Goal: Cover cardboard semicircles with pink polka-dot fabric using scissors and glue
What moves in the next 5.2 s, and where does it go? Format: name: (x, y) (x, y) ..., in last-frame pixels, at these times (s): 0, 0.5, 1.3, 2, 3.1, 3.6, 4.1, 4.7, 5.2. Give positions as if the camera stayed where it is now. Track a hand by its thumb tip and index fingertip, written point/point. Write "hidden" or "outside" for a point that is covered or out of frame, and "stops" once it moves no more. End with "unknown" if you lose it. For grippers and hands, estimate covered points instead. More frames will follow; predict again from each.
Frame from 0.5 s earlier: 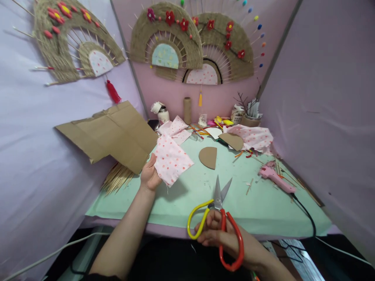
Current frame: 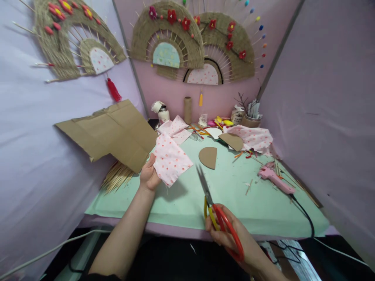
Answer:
scissors with red and yellow handles: (213, 211) (214, 213) (218, 228) (216, 232) (216, 233) (216, 232) (216, 232) (215, 218) (215, 216)
pink polka-dot fabric piece: (172, 160) (171, 162) (182, 183) (191, 172) stops
left hand: (153, 154)/(166, 146) (152, 155)/(163, 146) (167, 171)/(183, 168) (208, 190)/(206, 173) unknown
right hand: (211, 233)/(211, 216) (245, 215)/(205, 230) (239, 224)/(209, 240) (227, 230)/(205, 243) (223, 228)/(210, 244) (224, 223)/(208, 244) (220, 224)/(207, 245) (224, 207)/(205, 225) (223, 205)/(209, 225)

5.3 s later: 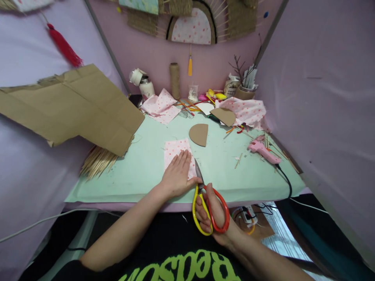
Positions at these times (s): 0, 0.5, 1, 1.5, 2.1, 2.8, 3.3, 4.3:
scissors with red and yellow handles: (204, 192) (203, 188) (200, 180) (203, 182) (200, 177) (200, 176) (196, 170) (197, 171)
right hand: (210, 181)/(198, 202) (211, 176)/(192, 196) (207, 166)/(188, 186) (206, 167)/(197, 187) (206, 163)/(192, 183) (205, 160)/(192, 182) (201, 155)/(188, 178) (204, 156)/(191, 178)

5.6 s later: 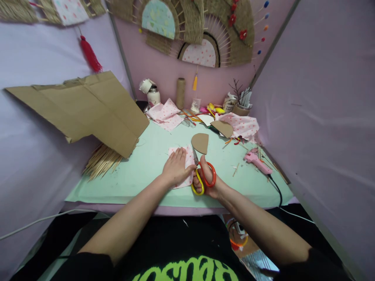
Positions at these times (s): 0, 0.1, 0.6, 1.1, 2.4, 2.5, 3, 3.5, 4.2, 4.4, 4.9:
scissors with red and yellow handles: (200, 170) (200, 170) (200, 171) (200, 168) (199, 163) (199, 163) (229, 164) (225, 168) stops
pink polka-dot fabric piece: (187, 162) (187, 162) (187, 162) (187, 162) (187, 162) (187, 162) (187, 162) (176, 167) (160, 164) (163, 163) (179, 142)
right hand: (204, 155)/(195, 174) (203, 156)/(195, 174) (203, 155)/(194, 174) (203, 154)/(196, 173) (200, 150)/(198, 168) (199, 150)/(198, 168) (225, 168)/(232, 173) (227, 172)/(231, 175) (173, 142)/(175, 142) (177, 139)/(179, 141) (200, 125)/(202, 128)

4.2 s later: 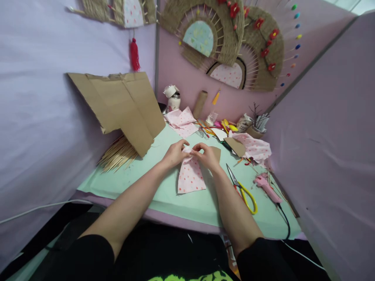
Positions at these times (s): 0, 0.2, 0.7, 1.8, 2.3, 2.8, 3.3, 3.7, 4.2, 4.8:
pink polka-dot fabric piece: (190, 173) (194, 172) (220, 156) (204, 161) (201, 161) (194, 157) (192, 158) (190, 157) (188, 154) (194, 158)
pink polka-dot fabric piece: hidden hidden (180, 153) (185, 133) stops
left hand: (191, 154)/(190, 146) (193, 152)/(190, 148) (181, 135)/(179, 138) (193, 136)/(200, 150) (192, 146)/(198, 150) (188, 141)/(194, 142) (189, 143)/(195, 144) (188, 143)/(193, 144) (185, 141)/(190, 141) (192, 146)/(198, 147)
right hand: (192, 150)/(194, 150) (196, 148)/(197, 150) (226, 140)/(225, 143) (211, 144)/(201, 143) (215, 140)/(206, 142) (197, 151)/(195, 151) (192, 153)/(189, 151) (191, 153)/(188, 153) (215, 148)/(210, 148) (217, 151)/(216, 150)

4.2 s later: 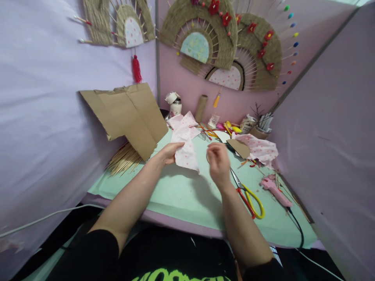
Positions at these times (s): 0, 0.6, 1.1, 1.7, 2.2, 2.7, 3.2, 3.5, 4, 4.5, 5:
pink polka-dot fabric piece: (186, 157) (194, 161) (198, 166) (201, 155) (198, 174) (203, 175) stops
brown cardboard semicircle: (209, 157) (209, 157) (209, 157) (209, 157) (209, 157) (209, 157) (209, 157) (209, 157) (209, 157) (209, 157) (217, 158)
left hand: (185, 145)/(190, 145) (192, 150)/(198, 150) (195, 154)/(201, 155) (185, 142)/(194, 144) (172, 155)/(171, 149) (197, 176)/(203, 169) (195, 176)/(198, 166) (198, 183)/(202, 171) unknown
right hand: (213, 151)/(208, 150) (214, 153)/(215, 152) (212, 144)/(211, 146) (211, 147)/(208, 151) (207, 170)/(209, 162) (217, 164)/(222, 157) (215, 163)/(214, 163) (211, 166)/(209, 166) (210, 155)/(208, 157) (221, 154)/(219, 148) (221, 163)/(222, 153)

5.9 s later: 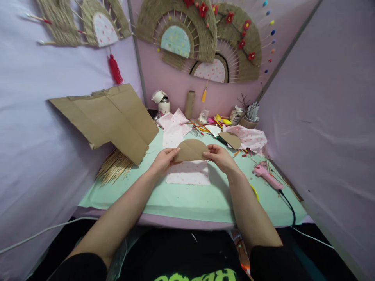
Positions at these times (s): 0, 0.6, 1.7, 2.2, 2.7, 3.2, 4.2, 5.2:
brown cardboard semicircle: (192, 151) (189, 169) (187, 171) (187, 171) (190, 170) (190, 170) (191, 170) (188, 170)
left hand: (182, 148)/(182, 152) (179, 168)/(178, 162) (179, 182)/(177, 161) (172, 181)/(171, 162) (171, 175)/(172, 163) (182, 179)/(186, 171) (184, 177)/(185, 166) (207, 195)/(198, 174)
right hand: (203, 154)/(205, 150) (199, 169)/(200, 167) (193, 182)/(195, 161) (194, 180)/(195, 159) (203, 172)/(204, 158) (208, 182)/(204, 175) (209, 183)/(207, 187) (208, 184)/(207, 186)

